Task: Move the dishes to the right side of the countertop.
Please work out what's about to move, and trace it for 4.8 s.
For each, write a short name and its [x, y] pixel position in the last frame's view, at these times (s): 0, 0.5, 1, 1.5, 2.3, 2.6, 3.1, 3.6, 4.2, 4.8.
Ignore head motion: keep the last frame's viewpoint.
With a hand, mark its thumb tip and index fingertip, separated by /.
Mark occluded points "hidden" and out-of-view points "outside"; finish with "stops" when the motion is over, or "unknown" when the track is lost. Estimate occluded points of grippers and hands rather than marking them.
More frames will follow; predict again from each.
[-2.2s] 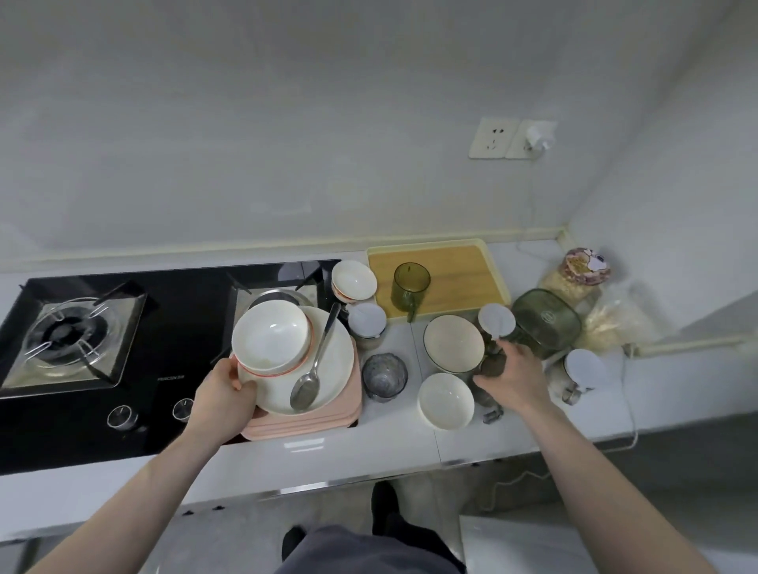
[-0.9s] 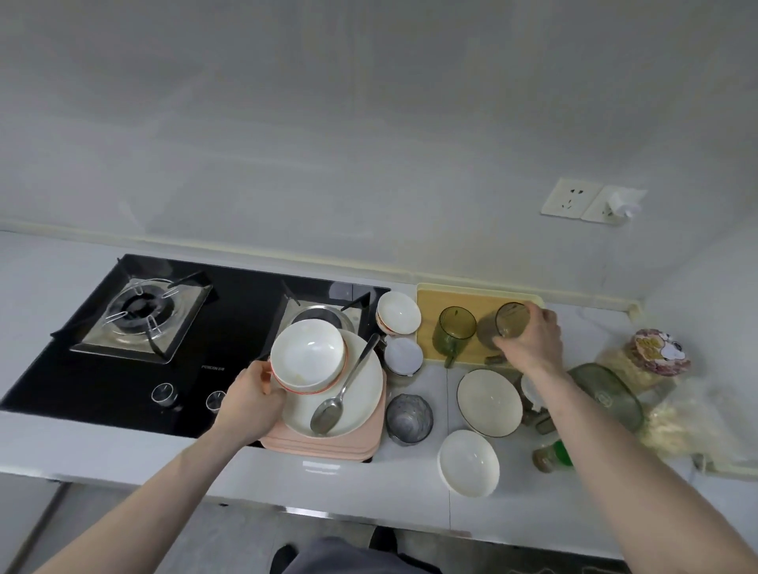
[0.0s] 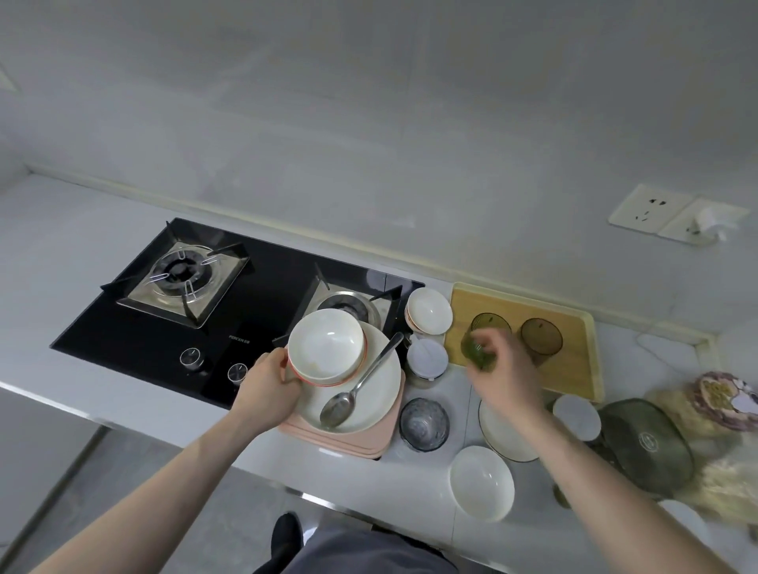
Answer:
white plate with stacked bowls and spoon: [346, 374] [345, 375] [341, 373] [338, 373] [339, 374] [338, 373] [343, 370] [366, 386] [461, 507] [442, 488]
gray textured glass cup: [423, 425] [420, 428] [535, 350] [600, 345] [572, 367] [570, 366] [576, 369] stops
plain white bowl: [481, 483] [481, 483] [481, 483] [481, 483] [481, 483] [481, 483] [481, 483] [479, 483] [542, 523] [550, 522]
left hand: [293, 368]/[296, 362] [292, 375]/[297, 366] [290, 373]/[299, 361] [289, 374]/[306, 363] [294, 376]/[310, 362] [294, 373]/[307, 361] [295, 368]/[307, 362] [308, 391]/[324, 390] [419, 499]/[425, 499] [404, 486]/[406, 484]
right hand: [467, 364]/[475, 335] [425, 454]/[421, 400] [517, 367]/[552, 325] [584, 356]/[621, 328] [558, 376]/[593, 352] [558, 378]/[597, 350] [501, 445]/[513, 428] [486, 513]/[511, 507] [563, 565]/[570, 544] [572, 560]/[603, 558]

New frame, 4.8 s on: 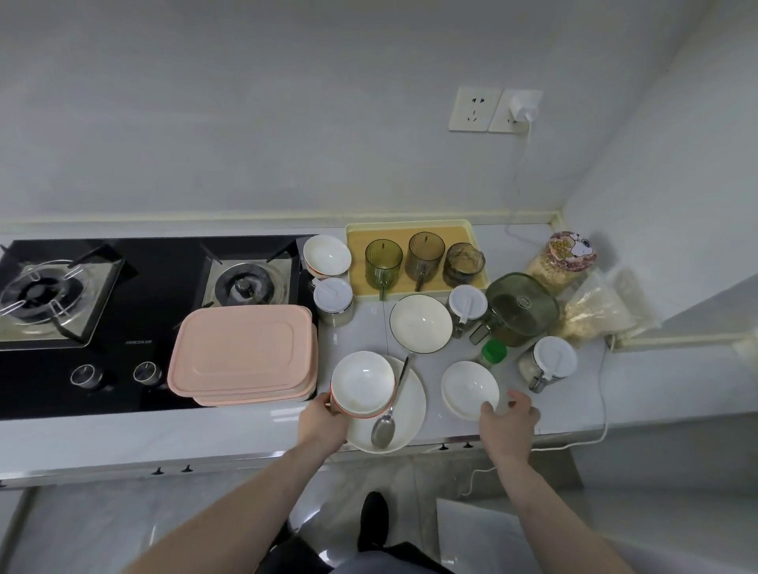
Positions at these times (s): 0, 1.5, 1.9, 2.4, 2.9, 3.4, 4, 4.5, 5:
white plate with stacked bowls and spoon: [380, 401] [376, 379] stops
glass jar with white lid: [334, 302] [339, 299] [341, 305] [348, 296] [385, 191] [385, 220] [388, 231] stops
glass jar with white lid: [465, 308] [464, 308] [460, 308] [465, 284] [467, 188] [460, 215] [452, 226] [450, 229] [449, 233]
left hand: [340, 406]/[343, 406] [341, 296]/[338, 269] [346, 309]/[335, 279] [359, 303]/[349, 272] [403, 191]/[383, 167] [388, 221]/[378, 202] [397, 230]/[382, 210] [389, 206]/[386, 178] [247, 252]/[246, 223]
right hand: [486, 407]/[508, 396] [463, 309]/[464, 280] [464, 319]/[459, 283] [475, 297]/[460, 259] [457, 196]/[482, 170] [450, 221]/[469, 197] [441, 241]/[458, 215] [434, 204]/[439, 176] [342, 241]/[339, 220]

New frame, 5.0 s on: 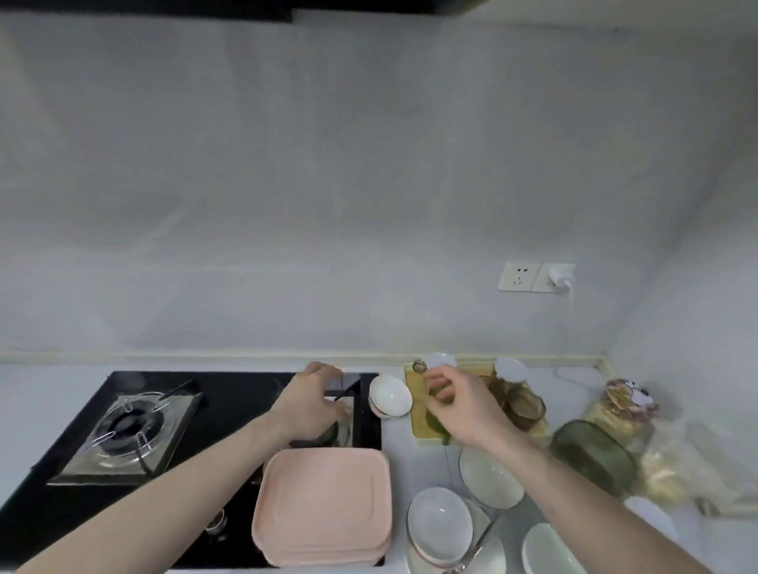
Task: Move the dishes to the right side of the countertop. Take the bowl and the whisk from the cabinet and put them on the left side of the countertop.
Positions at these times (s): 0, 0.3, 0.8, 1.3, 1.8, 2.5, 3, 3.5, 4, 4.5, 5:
stacked containers with pink lids: [323, 504] [336, 497] [334, 499] [348, 503] [350, 515] stops
left hand: [343, 403]/[340, 375] [278, 502]/[259, 503] [271, 492]/[278, 518] [298, 494]/[299, 516] [307, 479]/[292, 456] [609, 108]/[651, 9] unknown
right hand: [429, 397]/[424, 377] [398, 500]/[394, 474] [438, 571]/[431, 541] outside/[432, 560] [473, 571]/[464, 537] outside unknown

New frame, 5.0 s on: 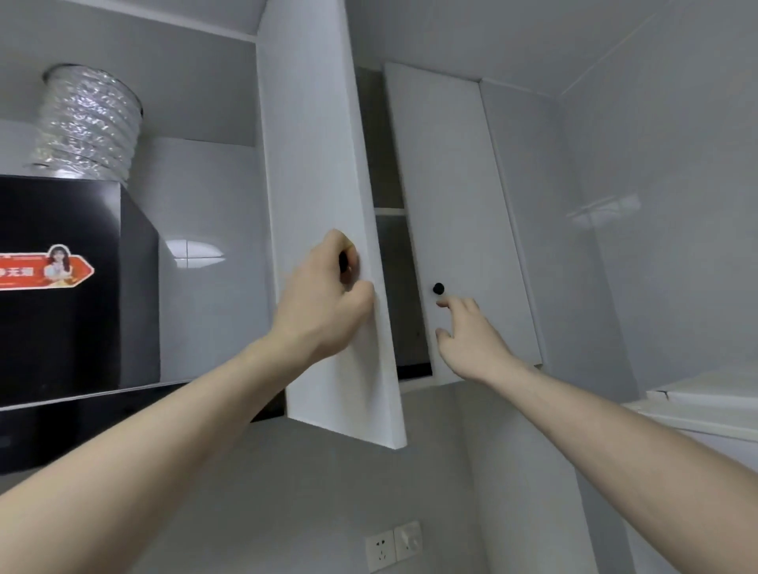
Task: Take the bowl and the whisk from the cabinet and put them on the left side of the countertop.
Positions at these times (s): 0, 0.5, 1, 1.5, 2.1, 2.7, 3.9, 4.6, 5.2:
white cabinet door with black knob: [326, 213] [270, 201] [298, 327] [298, 327] [298, 327] [298, 327] [298, 327] hidden hidden
white patterned bowl with dark rim: hidden [332, 371] [332, 371] [332, 371] [334, 370] [330, 357] outside hidden hidden
wire whisk with orange handle: hidden [365, 380] [365, 380] [365, 380] [360, 380] [365, 360] [452, 535] hidden hidden
left hand: [357, 281]/[353, 273] [260, 287]/[277, 232] [423, 344]/[418, 327] [355, 369]/[341, 348] [343, 368]/[325, 359] [342, 368]/[328, 363] outside unknown
right hand: [441, 328]/[438, 299] [407, 360]/[404, 328] [452, 367]/[440, 342] [410, 361]/[394, 349] [358, 380]/[372, 380] [385, 368]/[383, 368] outside/[457, 564] unknown

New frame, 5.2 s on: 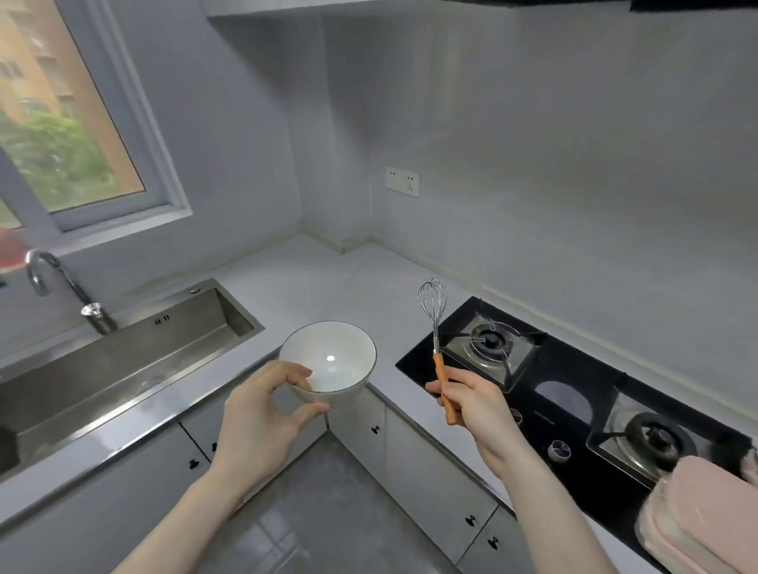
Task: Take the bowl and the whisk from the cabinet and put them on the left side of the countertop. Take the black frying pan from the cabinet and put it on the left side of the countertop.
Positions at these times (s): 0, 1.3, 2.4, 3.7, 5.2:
white patterned bowl with dark rim: [328, 361] [284, 255] [281, 239] [278, 228] hidden
wire whisk with orange handle: [438, 352] [355, 263] [314, 251] [313, 248] hidden
left hand: [329, 409]/[305, 394] [289, 274]/[280, 269] [284, 261]/[278, 256] [275, 263]/[278, 256] [625, 422]/[687, 402]
right hand: [445, 387]/[435, 371] [357, 284]/[357, 282] [315, 271]/[314, 270] [320, 269]/[326, 261] [700, 570]/outside

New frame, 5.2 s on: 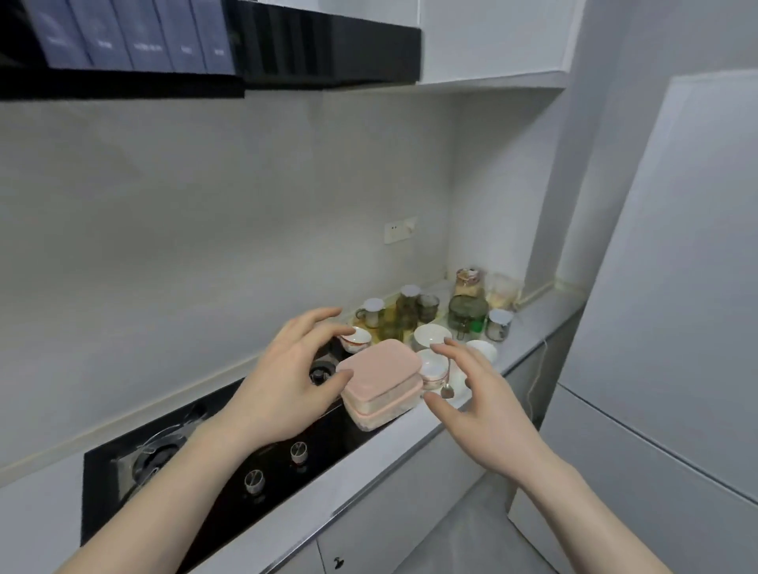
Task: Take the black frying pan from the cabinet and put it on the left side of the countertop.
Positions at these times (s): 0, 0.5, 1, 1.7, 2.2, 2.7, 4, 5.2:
black frying pan: hidden hidden [524, 58] [524, 58] [524, 58] [501, 55] [504, 50] outside
left hand: [350, 373]/[356, 334] [489, 240]/[495, 210] [517, 178]/[522, 148] [506, 102]/[504, 78] [465, 110]/[454, 73] [461, 107]/[452, 59] stops
right hand: [428, 391]/[430, 343] [544, 253]/[547, 214] [555, 148]/[557, 116] [524, 73]/[520, 51] [498, 67]/[487, 58] [483, 67]/[477, 61] [479, 43]/[472, 51] outside

